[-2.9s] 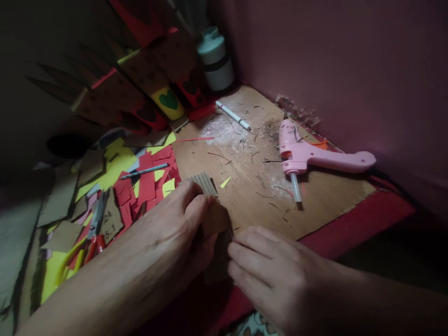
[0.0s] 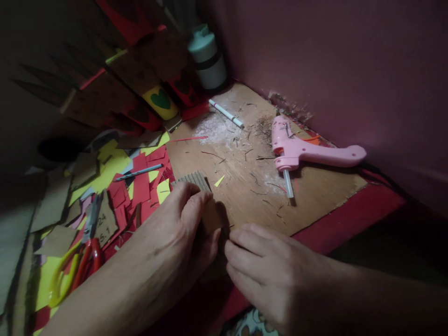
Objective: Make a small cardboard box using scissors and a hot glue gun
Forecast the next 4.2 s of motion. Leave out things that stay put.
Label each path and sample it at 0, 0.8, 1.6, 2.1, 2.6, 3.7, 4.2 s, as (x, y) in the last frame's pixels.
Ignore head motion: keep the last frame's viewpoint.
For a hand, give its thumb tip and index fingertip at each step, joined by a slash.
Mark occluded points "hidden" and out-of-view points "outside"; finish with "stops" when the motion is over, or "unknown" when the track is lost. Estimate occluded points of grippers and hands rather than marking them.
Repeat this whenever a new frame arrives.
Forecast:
folded cardboard box piece with black characters: (209, 217) (202, 218) (194, 224) (181, 223) (191, 222) (198, 211) (201, 205)
left hand: (215, 223)/(217, 223) (199, 226)/(193, 175) (185, 190)/(188, 176) (169, 202)/(169, 195) (166, 216)/(168, 204) (167, 208)/(182, 198) (166, 198)/(173, 180)
right hand: (234, 281)/(229, 279) (233, 277)/(235, 281) (233, 276)/(229, 279) (241, 259)/(215, 236) (232, 213)/(220, 203) (231, 215)/(220, 205) (211, 188)/(198, 173)

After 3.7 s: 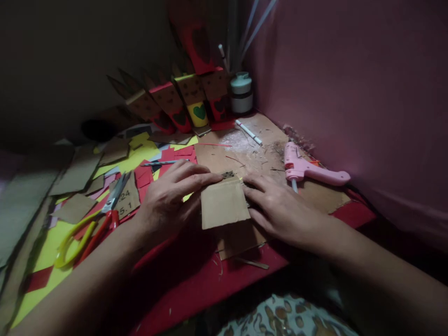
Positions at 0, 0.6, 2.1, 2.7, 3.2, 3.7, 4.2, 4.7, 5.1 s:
folded cardboard box piece with black characters: (225, 195) (226, 192) (231, 196) (228, 198) (236, 195) stops
left hand: (208, 184)/(219, 180) (206, 178)/(217, 165) (203, 199)/(202, 204) (200, 196)/(209, 193) (214, 201)/(218, 202) (201, 196)/(217, 188) (211, 192)/(215, 197) (211, 191)/(214, 197) (211, 190)/(215, 192)
right hand: (247, 205)/(237, 197) (233, 182)/(225, 168) (227, 187)/(226, 185) (217, 200)/(220, 191) (223, 191)/(223, 185) (221, 190)/(222, 185) (218, 194)/(227, 190) unknown

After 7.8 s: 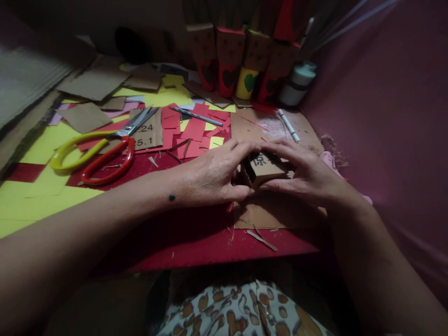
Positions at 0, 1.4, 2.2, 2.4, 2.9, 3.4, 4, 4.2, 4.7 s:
left hand: (246, 188)/(264, 153) (242, 186)/(263, 152) (248, 186)/(249, 171) (254, 190)/(254, 165) (256, 188)/(252, 170) (251, 193)/(267, 152) (259, 186)/(259, 146) (255, 183)/(252, 154) (255, 182)/(245, 173)
right hand: (259, 185)/(249, 150) (260, 180)/(250, 151) (259, 184)/(254, 150) (264, 173)/(256, 149) (262, 177)/(255, 152) (269, 170)/(253, 145) (284, 172)/(275, 142) (289, 179)/(288, 156) (281, 189)/(282, 187)

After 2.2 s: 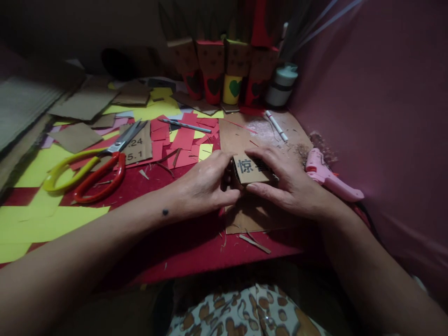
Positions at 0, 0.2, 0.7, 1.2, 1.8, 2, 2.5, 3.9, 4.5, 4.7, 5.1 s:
left hand: (238, 191)/(238, 176) (243, 194)/(243, 169) (245, 192)/(241, 175) (240, 198)/(253, 156) (246, 190)/(246, 150) (242, 188)/(240, 159) (242, 187)/(232, 179) (243, 176)/(235, 178) (241, 181)/(235, 182) (240, 183)/(233, 187) (240, 183)/(234, 190)
right hand: (246, 189)/(240, 156) (250, 177)/(242, 154) (249, 181)/(242, 157) (254, 174)/(238, 150) (268, 175)/(258, 147) (276, 181)/(273, 158) (271, 190)/(272, 189) (269, 180)/(271, 178) (268, 181)/(263, 183) stops

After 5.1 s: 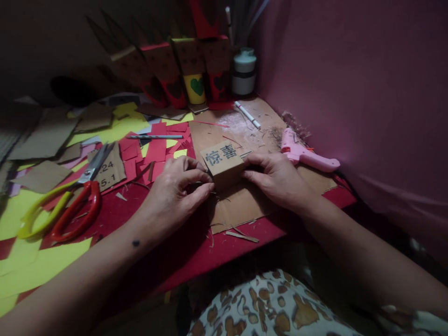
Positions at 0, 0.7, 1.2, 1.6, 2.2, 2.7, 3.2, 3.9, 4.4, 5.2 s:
folded cardboard box piece with black characters: (225, 166) (222, 169) (225, 168) (226, 168) (224, 167) (217, 168) stops
pink hot glue gun: (297, 150) (297, 150) (297, 150) (297, 150) (297, 150) (297, 150) (297, 150) (295, 151) (323, 166) (281, 192)
left hand: (214, 183)/(212, 190) (192, 179)/(206, 150) (208, 180)/(214, 158) (210, 181)/(213, 159) (219, 180)/(211, 140) (219, 165)/(209, 149) (213, 175)/(204, 151) stops
right hand: (244, 172)/(240, 178) (243, 173)/(234, 176) (244, 174)/(235, 178) (244, 174)/(233, 178) (245, 174)/(235, 174) (246, 173)/(231, 167) (310, 171)/(300, 152) (310, 164)/(304, 141) (307, 191)/(287, 170) (278, 207)/(255, 179)

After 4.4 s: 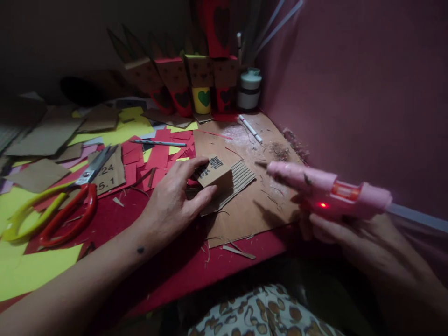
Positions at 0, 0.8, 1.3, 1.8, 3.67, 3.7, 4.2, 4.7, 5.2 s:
pink hot glue gun: (323, 189) (282, 211) (285, 210) (281, 209) stops
right hand: (308, 212)/(288, 190) (278, 226)/(257, 195) (278, 231)/(266, 196) (274, 227)/(260, 194) (271, 228)/(257, 198) (271, 228)/(257, 198) (277, 231)/(259, 199) unknown

